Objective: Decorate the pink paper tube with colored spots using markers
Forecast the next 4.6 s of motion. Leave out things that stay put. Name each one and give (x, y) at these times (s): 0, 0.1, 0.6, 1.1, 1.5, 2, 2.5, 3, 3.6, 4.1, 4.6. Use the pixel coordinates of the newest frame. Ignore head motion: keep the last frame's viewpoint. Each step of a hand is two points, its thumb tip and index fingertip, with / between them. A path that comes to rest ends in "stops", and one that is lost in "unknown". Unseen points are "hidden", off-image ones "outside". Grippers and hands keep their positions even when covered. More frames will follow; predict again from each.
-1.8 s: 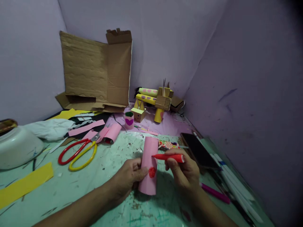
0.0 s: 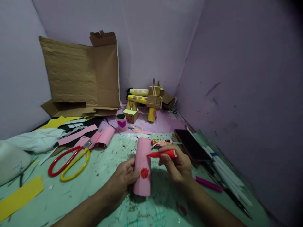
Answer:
red marker: (163, 154) (163, 156) (163, 155) (163, 154) (162, 156) (161, 159) (162, 158) (162, 156) (162, 156) (159, 159) (161, 158)
right hand: (162, 154)/(159, 154) (162, 156)/(159, 156) (162, 154)/(160, 154) (163, 154)/(159, 154) (162, 156)/(158, 155) (161, 158)/(157, 158) (162, 158)/(158, 157) (162, 156)/(159, 155) (162, 156)/(159, 156) (159, 160)/(156, 158) (162, 156)/(159, 156)

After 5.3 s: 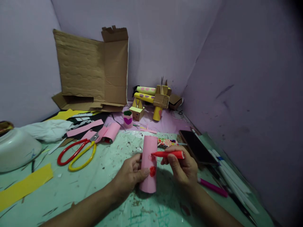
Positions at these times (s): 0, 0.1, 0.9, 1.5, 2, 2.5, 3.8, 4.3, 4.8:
red marker: (168, 154) (167, 155) (169, 154) (169, 155) (170, 155) (172, 156) (166, 157) (179, 144) (170, 154)
left hand: (155, 169)/(155, 160) (156, 170)/(154, 159) (154, 168)/(154, 159) (156, 170)/(154, 158) (157, 171)/(155, 158) (153, 169)/(152, 163) (154, 169)/(153, 168) (153, 166)/(152, 162) (152, 167)/(151, 162)
right hand: (169, 155)/(165, 152) (168, 155)/(165, 153) (170, 153)/(167, 152) (169, 156)/(165, 154) (169, 156)/(166, 154) (173, 156)/(168, 154) (165, 159)/(161, 157) (184, 146)/(178, 140) (170, 154)/(166, 151)

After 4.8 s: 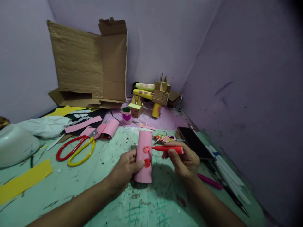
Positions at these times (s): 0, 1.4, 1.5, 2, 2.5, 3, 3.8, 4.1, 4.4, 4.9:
red marker: (168, 149) (163, 152) (162, 151) (163, 151) (164, 150) (165, 149) (163, 152) (163, 152) (168, 152) (165, 151)
right hand: (168, 150)/(164, 146) (163, 153)/(160, 150) (162, 153)/(159, 150) (163, 153)/(160, 149) (163, 153)/(160, 148) (166, 150)/(163, 147) (163, 153)/(159, 151) (163, 155)/(159, 151) (166, 153)/(165, 149) (162, 152)/(161, 148)

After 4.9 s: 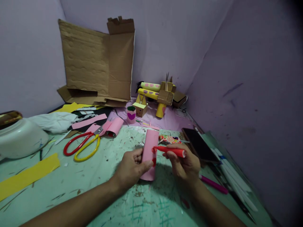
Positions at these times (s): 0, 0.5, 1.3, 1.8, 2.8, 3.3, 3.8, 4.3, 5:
right hand: (167, 152)/(166, 147) (166, 153)/(163, 150) (166, 154)/(163, 151) (168, 154)/(165, 151) (169, 152)/(166, 149) (170, 151)/(168, 147) (170, 151)/(168, 148) (169, 153)/(167, 151) (166, 155)/(162, 152)

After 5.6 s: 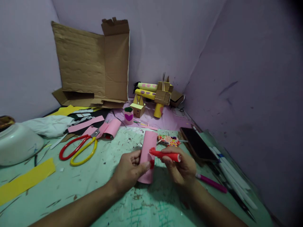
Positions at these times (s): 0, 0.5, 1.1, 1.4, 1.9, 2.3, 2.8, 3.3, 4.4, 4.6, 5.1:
red marker: (166, 155) (166, 156) (168, 154) (170, 153) (167, 154) (169, 154) (169, 153) (168, 155) (170, 152) (169, 152) (173, 151)
left hand: (155, 164)/(152, 162) (154, 163)/(152, 162) (152, 162)/(150, 160) (152, 161)/(151, 157) (153, 161)/(153, 154) (153, 161)/(154, 154) (153, 162)/(154, 153) (155, 164)/(155, 156) stops
right hand: (164, 156)/(161, 153) (165, 156)/(161, 154) (167, 155)/(164, 153) (168, 153)/(165, 151) (166, 155)/(164, 153) (168, 154)/(165, 151) (168, 153)/(166, 151) (167, 155)/(164, 153) (168, 153)/(166, 150) (168, 154)/(165, 151) (174, 151)/(170, 146)

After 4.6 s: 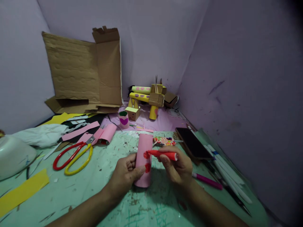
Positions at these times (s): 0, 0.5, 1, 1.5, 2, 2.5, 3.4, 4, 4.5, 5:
pink paper tube with red spots: (144, 160) (143, 160) (149, 168) (146, 176) (141, 171) stops
red marker: (162, 154) (166, 152) (166, 136) (161, 142) (167, 153) (162, 151) (163, 152) (162, 152) (164, 150) (163, 149)
left hand: (150, 168)/(151, 159) (149, 167)/(150, 160) (152, 174)/(155, 158) (149, 162)/(152, 167) (146, 158)/(146, 161) (146, 157)/(145, 162) (146, 157)/(146, 160) (145, 157)/(148, 157) (146, 158)/(146, 162) (145, 158)/(148, 157)
right hand: (162, 156)/(158, 153) (167, 153)/(163, 148) (165, 140)/(164, 133) (158, 145)/(158, 139) (165, 153)/(163, 150) (159, 151)/(158, 149) (161, 152)/(159, 151) (159, 152)/(157, 151) (161, 150)/(159, 149) (159, 150)/(158, 147)

